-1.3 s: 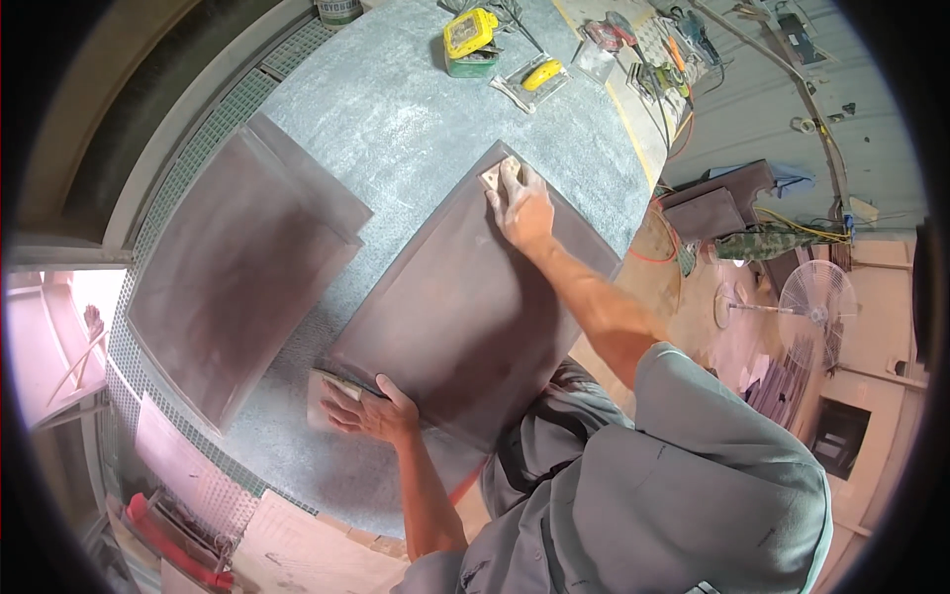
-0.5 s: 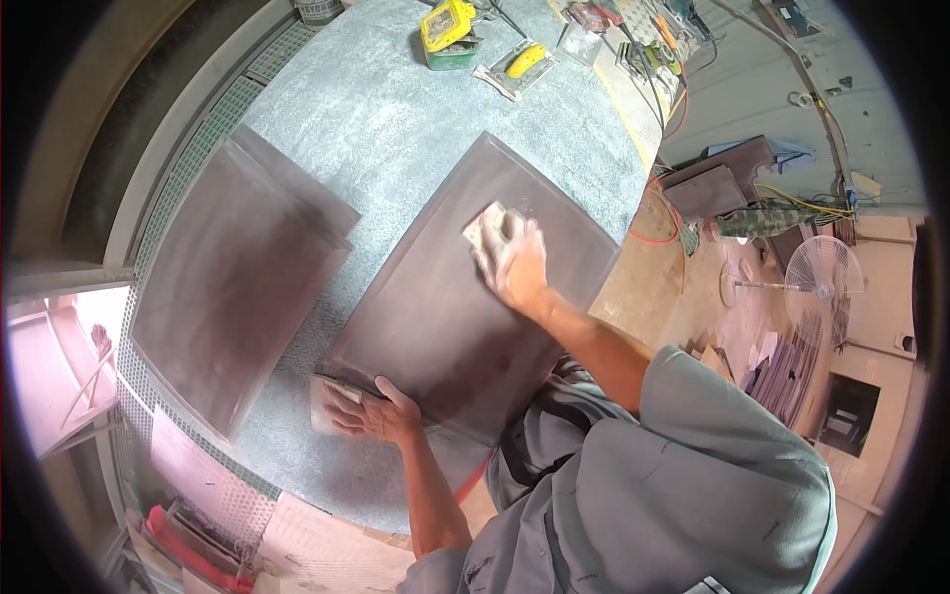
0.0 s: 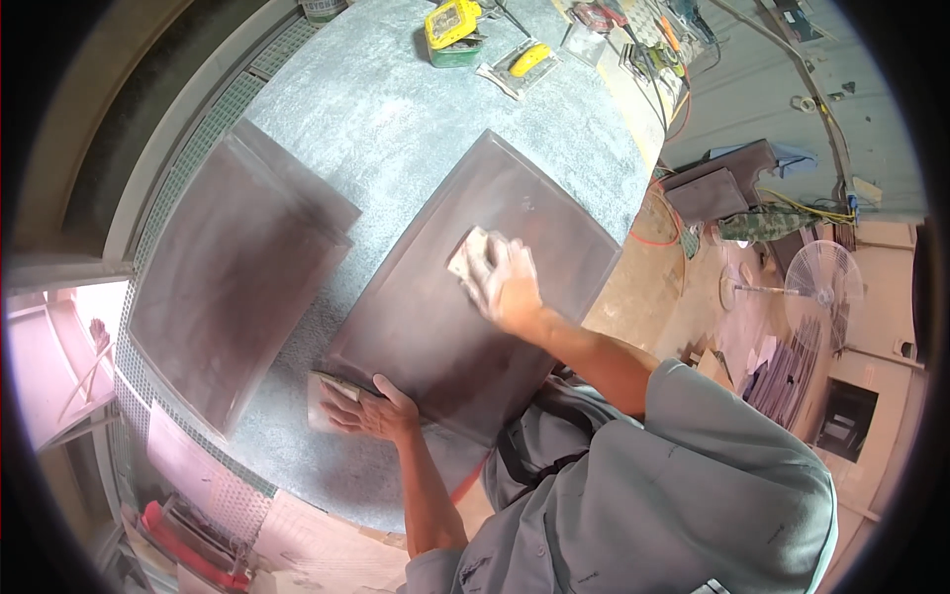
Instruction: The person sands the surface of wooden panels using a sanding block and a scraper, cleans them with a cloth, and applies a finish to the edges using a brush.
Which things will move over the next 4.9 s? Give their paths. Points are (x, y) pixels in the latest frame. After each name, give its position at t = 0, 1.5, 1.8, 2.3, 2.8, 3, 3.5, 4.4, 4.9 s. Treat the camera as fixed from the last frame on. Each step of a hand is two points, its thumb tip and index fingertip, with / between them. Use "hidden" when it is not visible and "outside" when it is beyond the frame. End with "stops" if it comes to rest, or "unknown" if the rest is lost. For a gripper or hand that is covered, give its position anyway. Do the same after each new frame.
small wooden sanding block: (472, 257) (525, 220) (531, 209) (530, 214) (523, 222) (510, 241) (507, 237) (466, 340) (467, 356)
pale square sanding sponge: (332, 401) (335, 402) (335, 403) (334, 402) (332, 402) (332, 403) (322, 418) stops
left hand: (376, 377)/(333, 377) (376, 376)/(329, 378) (375, 376)/(328, 380) (375, 378)/(328, 381) (375, 377)/(329, 380) (375, 376)/(329, 380) (370, 389)/(320, 393) stops
right hand: (473, 276)/(474, 238) (514, 237)/(528, 204) (522, 227)/(537, 193) (517, 241)/(530, 207) (517, 252)/(525, 217) (514, 254)/(520, 219) (503, 259)/(515, 226) (472, 355)/(472, 325) (464, 372)/(470, 340)

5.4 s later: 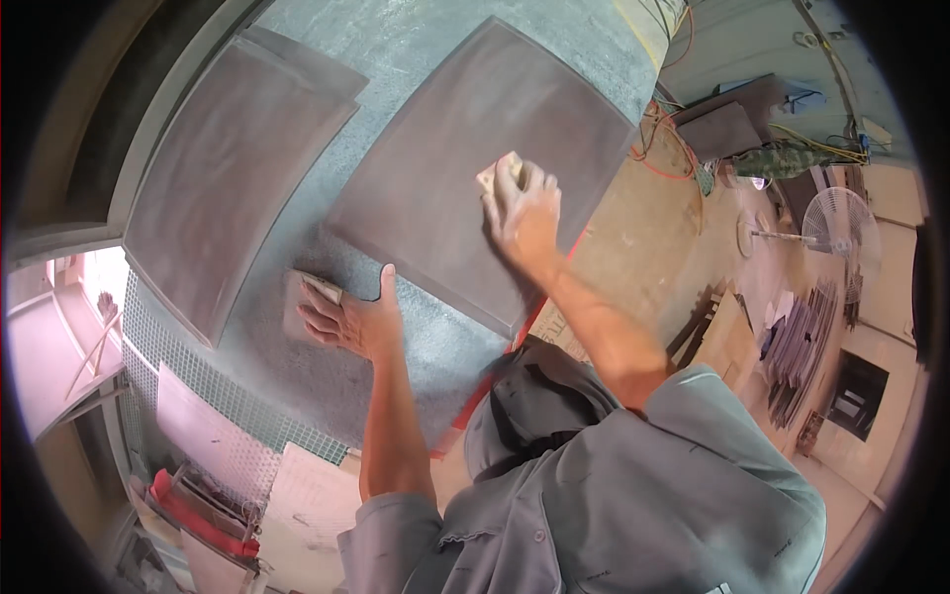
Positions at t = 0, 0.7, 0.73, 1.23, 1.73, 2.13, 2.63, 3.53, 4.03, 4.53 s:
small wooden sanding block: (500, 175) (528, 218) (544, 192) (554, 180) (508, 253) (513, 241) (532, 234) (592, 118) (601, 83) (572, 75)
pale square sanding sponge: (313, 306) (309, 312) (310, 311) (311, 308) (311, 310) (309, 311) (309, 310) (308, 308) (310, 307) (338, 321)
left hand: (385, 275)/(318, 278) (382, 275)/(308, 282) (383, 274)/(308, 281) (384, 272)/(308, 280) (383, 273)/(307, 282) (384, 271)/(311, 281) (383, 271)/(307, 280) (373, 276)/(302, 283) (371, 278)/(315, 291) (383, 296)/(335, 312)
right hand: (488, 207)/(497, 170) (516, 263)/(525, 227) (535, 225)/(549, 192) (538, 211)/(553, 177) (507, 271)/(516, 231) (512, 263)/(524, 223) (528, 256)/(545, 218) (581, 137)/(594, 110) (588, 102)/(595, 80) (571, 90)/(568, 65)

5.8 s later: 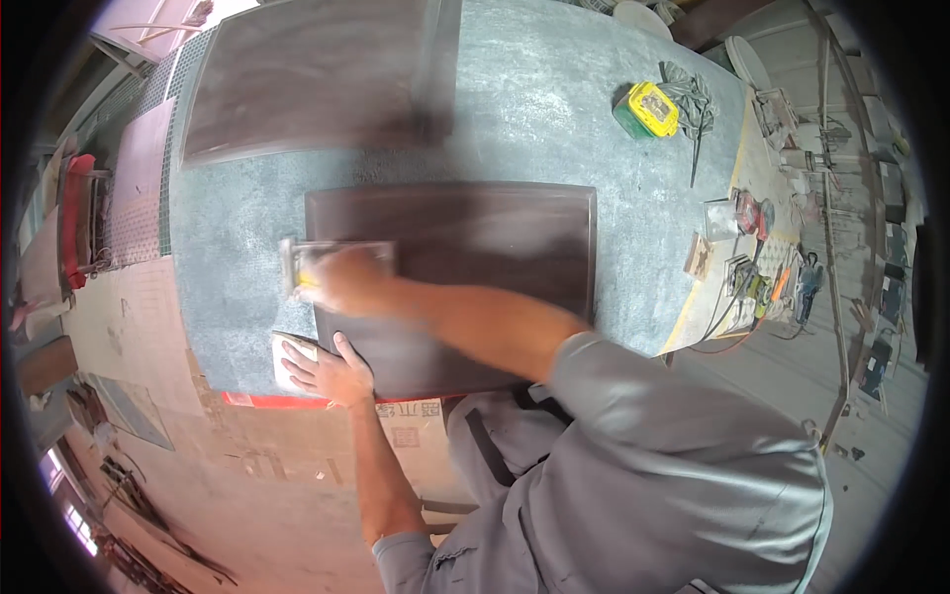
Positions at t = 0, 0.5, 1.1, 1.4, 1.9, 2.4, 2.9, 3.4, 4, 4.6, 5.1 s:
pale square sanding sponge: (295, 362) (297, 363) (279, 364) (274, 366) (274, 360) (275, 354) (280, 355) (276, 362) (272, 359) (272, 367) (273, 357)
yellow-handled hand sander: (335, 269) (443, 227) (430, 272) (442, 284) (350, 329) (366, 355) (395, 373) (560, 358) (511, 337) (361, 313) (613, 266)
left hand: (337, 336)/(296, 339) (341, 338)/(297, 342) (336, 347)/(282, 340) (327, 351)/(278, 341) (310, 355)/(280, 340) (308, 349)/(281, 330) (309, 352)/(286, 330) (343, 356)/(279, 336) (319, 348)/(274, 332) (321, 352)/(275, 335) (308, 353)/(265, 338)
right hand: (317, 293)/(336, 275) (423, 237)/(436, 228) (420, 288)/(431, 277) (446, 304)/(456, 291) (339, 346)/(351, 333) (355, 370)/(371, 358) (382, 388)/(395, 374) (540, 363)/(550, 355) (492, 343)/(504, 330) (341, 324)/(361, 313) (591, 253)/(600, 256)

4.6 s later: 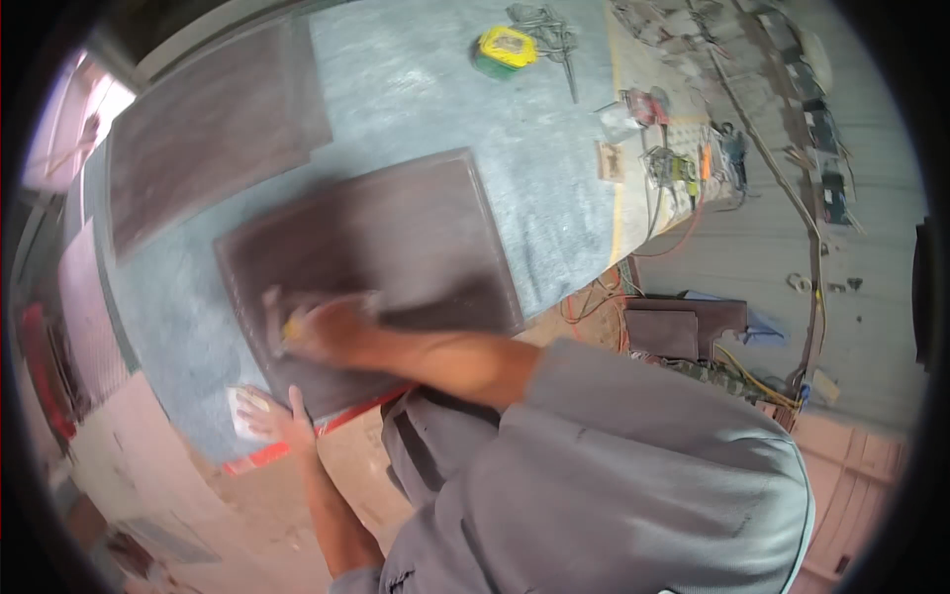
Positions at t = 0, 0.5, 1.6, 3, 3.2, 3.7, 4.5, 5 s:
pale square sanding sponge: (252, 413) (251, 404) (443, 333) (446, 201) (259, 255) (440, 197) (470, 169) (245, 247)
yellow-handled hand sander: (315, 324) (537, 203) (576, 151) stops
left hand: (293, 382)/(245, 381) (282, 389)/(238, 388) (276, 364)/(255, 339) (254, 327)/(231, 303) (252, 326)/(230, 302) (262, 332)/(228, 308) stops
right hand: (300, 341)/(316, 326) (511, 198)/(523, 199) (431, 343)/(415, 313) (396, 206)/(420, 170) (241, 278)/(232, 236) (427, 196)/(447, 163) (467, 174)/(461, 158) (247, 264)/(235, 248)

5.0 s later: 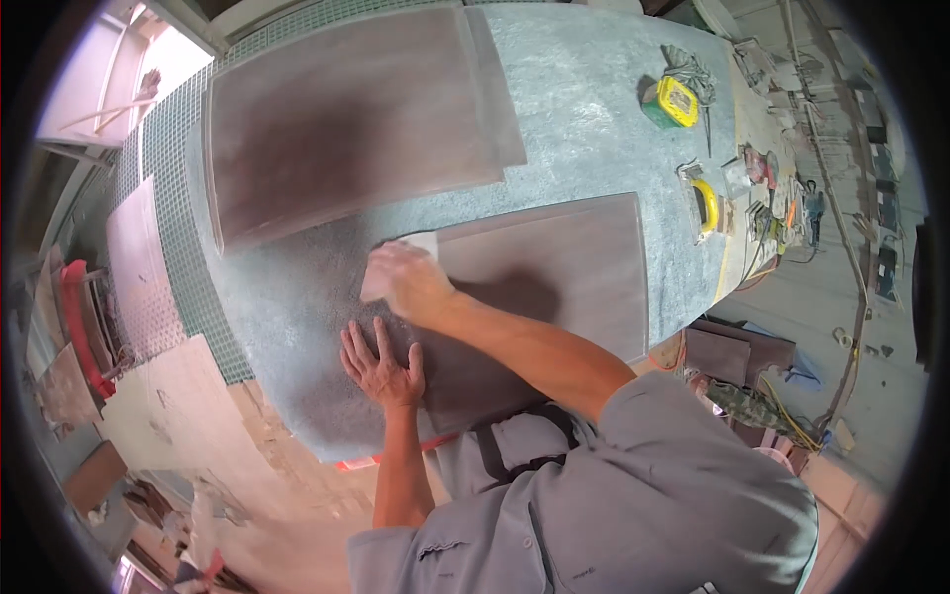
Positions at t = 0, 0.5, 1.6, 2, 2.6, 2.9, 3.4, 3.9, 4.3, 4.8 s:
pale square sanding sponge: (402, 263) (674, 270) (706, 248) (695, 256) stops
striped gray-white cloth: (689, 74) (689, 74) (689, 74) (689, 74) (682, 65) (671, 56) (741, 235) (573, 330) (587, 219) hidden
thin dark brush: (708, 126) (708, 126) (708, 126) (708, 126) (702, 73) (726, 115) (766, 226) (767, 274) (768, 236) (812, 166)
left hand: (414, 343)/(376, 318) (408, 335)/(372, 319) (502, 361)/(455, 348) (586, 343)/(529, 326) (609, 351)/(555, 333) (603, 338)/(551, 312) (693, 280)/(658, 249) (582, 322)/(561, 323) (587, 241)/(581, 221) (624, 420)/(610, 427)
right hand: (404, 280)/(389, 262) (677, 258)/(683, 259) (682, 273)/(703, 248) (703, 199)/(704, 198) (678, 84)/(687, 72) (682, 84)/(688, 77) (746, 265)/(740, 228) (763, 289)/(756, 296) (768, 249)/(758, 248) (784, 209)/(776, 197)

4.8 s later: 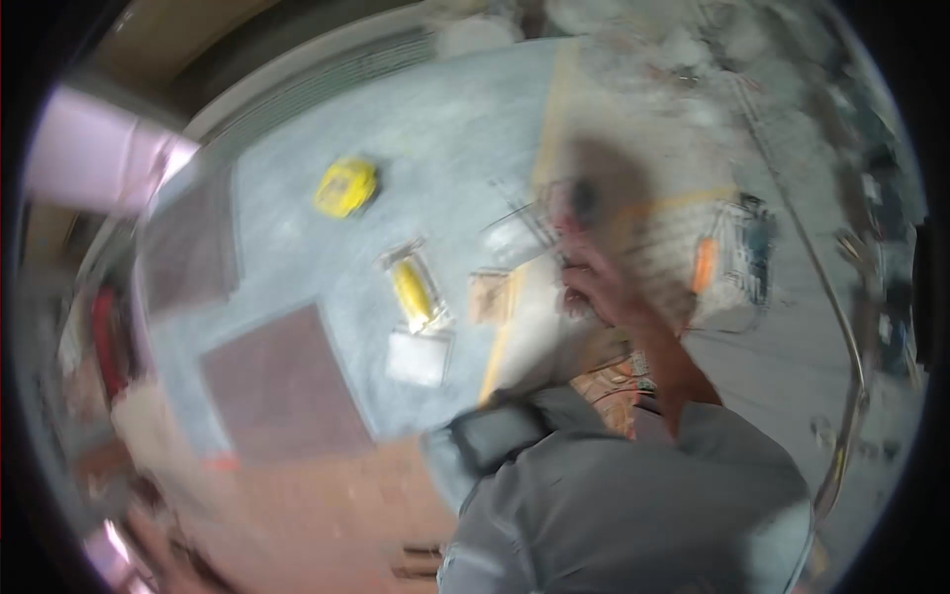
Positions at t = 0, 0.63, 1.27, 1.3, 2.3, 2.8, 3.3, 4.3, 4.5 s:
striped gray-white cloth: hidden hidden hidden hidden hidden (370, 395) (387, 324) (277, 467) (273, 447)
thin dark brush: (645, 173) (747, 63) hidden hidden (751, 66) (696, 88) (551, 162) (366, 432) (339, 415)
left hand: (435, 506)/(426, 508) (404, 352)/(396, 352) (397, 303)/(397, 309) (396, 304)/(396, 310) (376, 311)/(388, 308) (349, 362)/(365, 343) (352, 343)/(384, 300) (317, 440)/(299, 438) (313, 426)/(293, 416)
right hand: (563, 277)/(549, 259) (770, 52)/(771, 63) (725, 66)/(729, 69) (722, 64)/(727, 68) (749, 64)/(742, 68) (736, 68)/(734, 70) (630, 180)/(605, 173) (420, 409)/(418, 412) (390, 391)/(387, 392)

